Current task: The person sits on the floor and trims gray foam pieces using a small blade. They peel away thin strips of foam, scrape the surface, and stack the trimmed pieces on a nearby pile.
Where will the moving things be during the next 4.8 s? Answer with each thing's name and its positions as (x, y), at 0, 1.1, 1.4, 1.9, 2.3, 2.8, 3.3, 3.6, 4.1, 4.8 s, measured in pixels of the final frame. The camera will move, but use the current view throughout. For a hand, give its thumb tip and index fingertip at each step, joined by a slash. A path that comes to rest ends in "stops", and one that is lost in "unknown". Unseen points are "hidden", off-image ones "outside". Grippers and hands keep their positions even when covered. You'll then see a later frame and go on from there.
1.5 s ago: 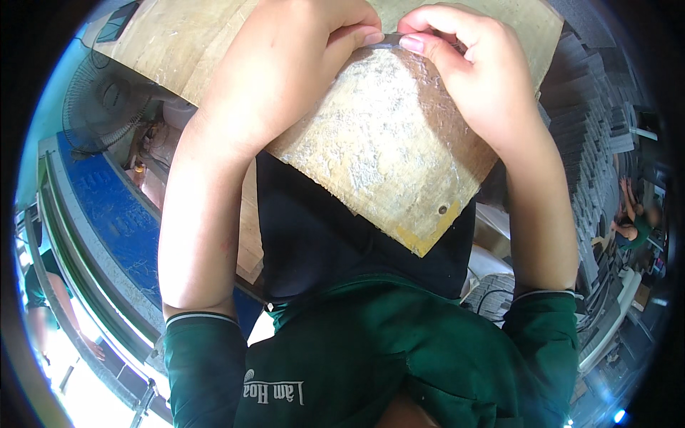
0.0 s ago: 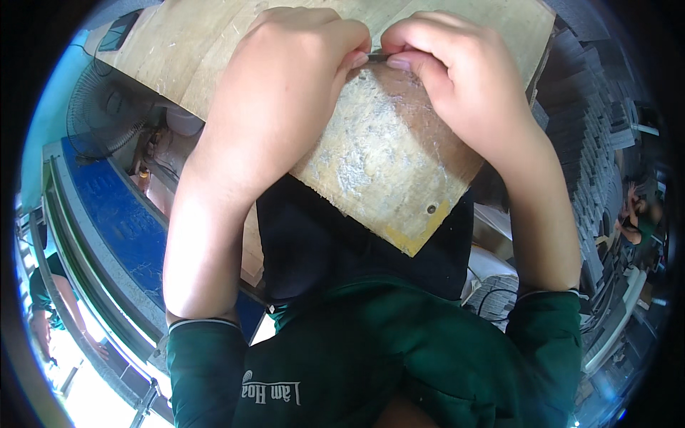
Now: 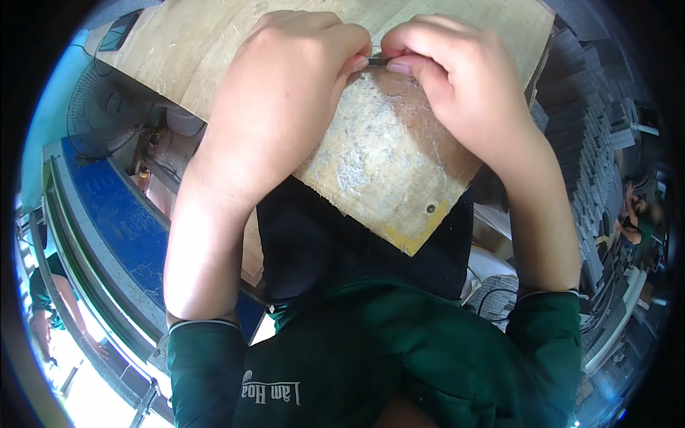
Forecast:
thin metal cutter blade: (377, 61) (394, 140) (376, 50) (397, 146) (387, 108) (389, 79) (400, 167) (384, 81) (393, 128) (392, 154)
left hand: (353, 63)/(353, 48) (355, 150)/(373, 131) (350, 58)/(363, 44) (354, 150)/(377, 135) (356, 116)/(370, 101) (357, 94)/(370, 75) (373, 175)/(383, 159) (363, 87)/(365, 74) (366, 135)/(364, 120) (365, 161)/(366, 147)
right hand: (404, 58)/(394, 48) (416, 127)/(409, 126) (399, 50)/(395, 40) (419, 137)/(412, 130) (418, 110)/(405, 101) (429, 84)/(406, 76) (429, 161)/(419, 151) (418, 80)/(407, 75) (422, 130)/(426, 123) (417, 147)/(425, 142)

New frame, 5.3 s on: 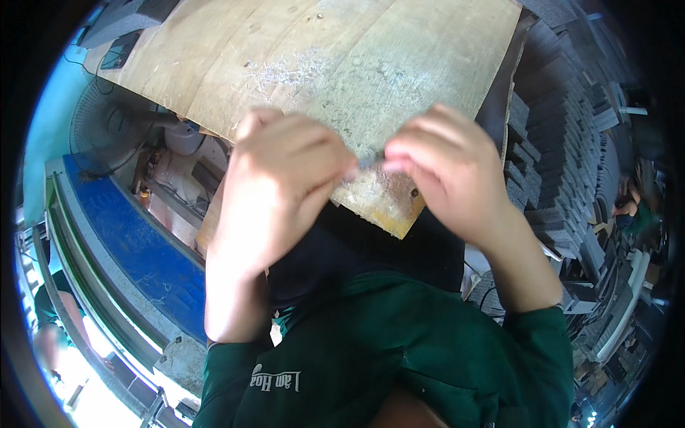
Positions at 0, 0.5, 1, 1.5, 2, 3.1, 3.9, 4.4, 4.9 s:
thin metal cutter blade: (370, 164) (300, 45) (306, 70) (341, 143) (318, 84) (369, 148) (393, 107) (398, 95) (402, 112)
left hand: (347, 171)/(342, 167) (271, 60)/(270, 49) (280, 84)/(279, 74) (306, 152)/(304, 140) (296, 98)/(290, 86) (326, 167)/(332, 140) (422, 169)/(410, 164) (404, 157)/(400, 155) (354, 125)/(358, 101)
right hand: (390, 161)/(398, 153) (338, 41)/(337, 33) (337, 58)/(337, 52) (378, 124)/(380, 122) (349, 73)/(349, 70) (411, 144)/(415, 142) (443, 198)/(437, 159) (428, 179)/(441, 144) (434, 181)/(436, 147)

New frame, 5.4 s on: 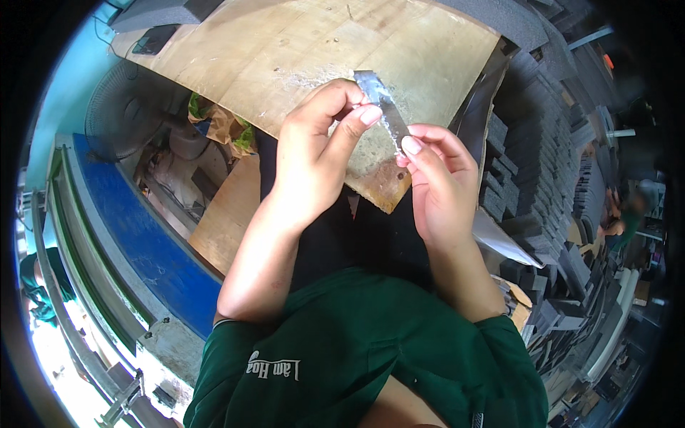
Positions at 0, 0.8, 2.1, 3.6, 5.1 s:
thin metal cutter blade: (385, 110) (427, 101) (371, 149) (421, 125) (442, 94)
left hand: (373, 114)/(366, 115) (340, 127)/(336, 113) (357, 186)/(342, 155) (362, 175)/(367, 148) (223, 154)/(222, 141)
right hand: (410, 146)/(405, 128) (446, 143)/(450, 126) (410, 159)/(401, 148) (451, 148)/(450, 138) (465, 113)/(461, 104)

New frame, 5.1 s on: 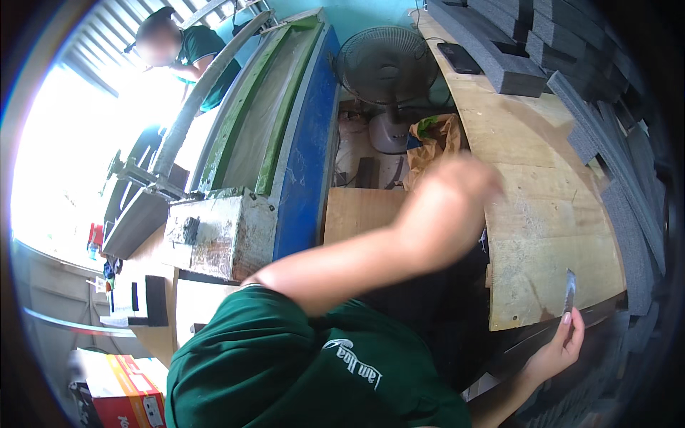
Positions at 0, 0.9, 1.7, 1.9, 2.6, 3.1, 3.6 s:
thin metal cutter blade: (569, 293) (568, 299) (558, 241) (556, 240) (533, 235) (526, 196) (528, 204)
left hand: (478, 201)/(488, 196) (259, 117)/(258, 111) (497, 286)/(513, 277) (497, 264)/(507, 255) (517, 202)/(520, 193) (522, 191)/(521, 184) (522, 202)/(519, 198)
right hand: (569, 316)/(571, 309) (568, 322)/(572, 313) (560, 269)/(562, 263) (560, 266)/(563, 260) (550, 247)/(552, 244) (536, 206)/(537, 204) (534, 211)/(535, 209)

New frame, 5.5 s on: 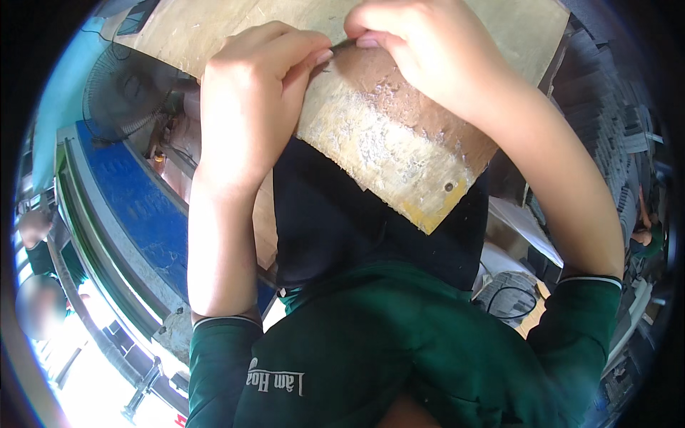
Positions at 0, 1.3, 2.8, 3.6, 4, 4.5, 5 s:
thin metal cutter blade: (341, 46) (341, 134) (345, 155) (349, 146) (349, 135) (343, 139) (346, 141)
left hand: (320, 59)/(321, 47) (329, 138)/(325, 124) (345, 158)/(275, 153) (342, 168)/(331, 197) (340, 160)/(329, 187) (336, 161)/(328, 186) (342, 161)/(335, 191)
right hand: (367, 30)/(355, 38) (374, 109)/(364, 94) (351, 99)/(331, 78) (362, 105)/(349, 89) (367, 109)/(347, 93) (364, 100)/(343, 83) (361, 102)/(339, 91)

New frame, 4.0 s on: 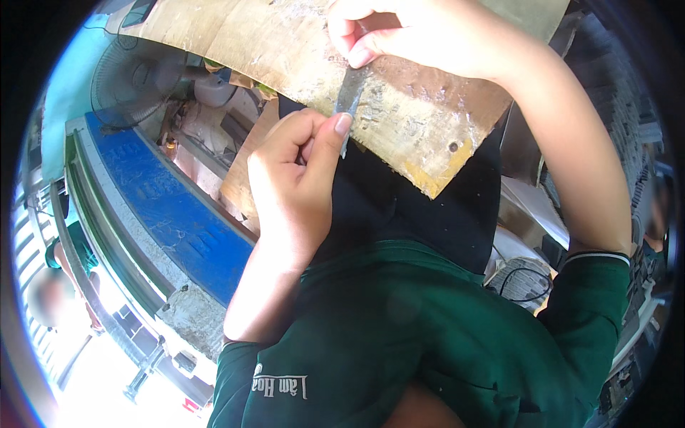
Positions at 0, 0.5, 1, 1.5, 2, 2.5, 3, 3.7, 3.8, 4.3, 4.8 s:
thin metal cutter blade: (349, 100) (344, 104) (347, 106) (350, 110) (358, 121) (347, 108) (373, 135) (351, 129) (360, 134) (372, 119) (391, 137)
left hand: (341, 126)/(331, 153) (337, 127)/(330, 154) (343, 127)/(337, 158) (345, 133)/(339, 162) (353, 143)/(345, 168) (350, 140)/(347, 162) (368, 160)/(364, 183) (345, 155)/(343, 173) (349, 162)/(349, 178) (359, 145)/(360, 167) (373, 161)/(370, 181)
right hand: (365, 72)/(345, 58) (362, 63)/(341, 50) (361, 67)/(339, 58) (363, 72)/(365, 61) (363, 75)/(366, 64) (353, 67)/(355, 56) (378, 94)/(376, 81) (367, 80)/(364, 72) (369, 84)/(367, 76) (395, 79)/(400, 73) (413, 93)/(421, 89)

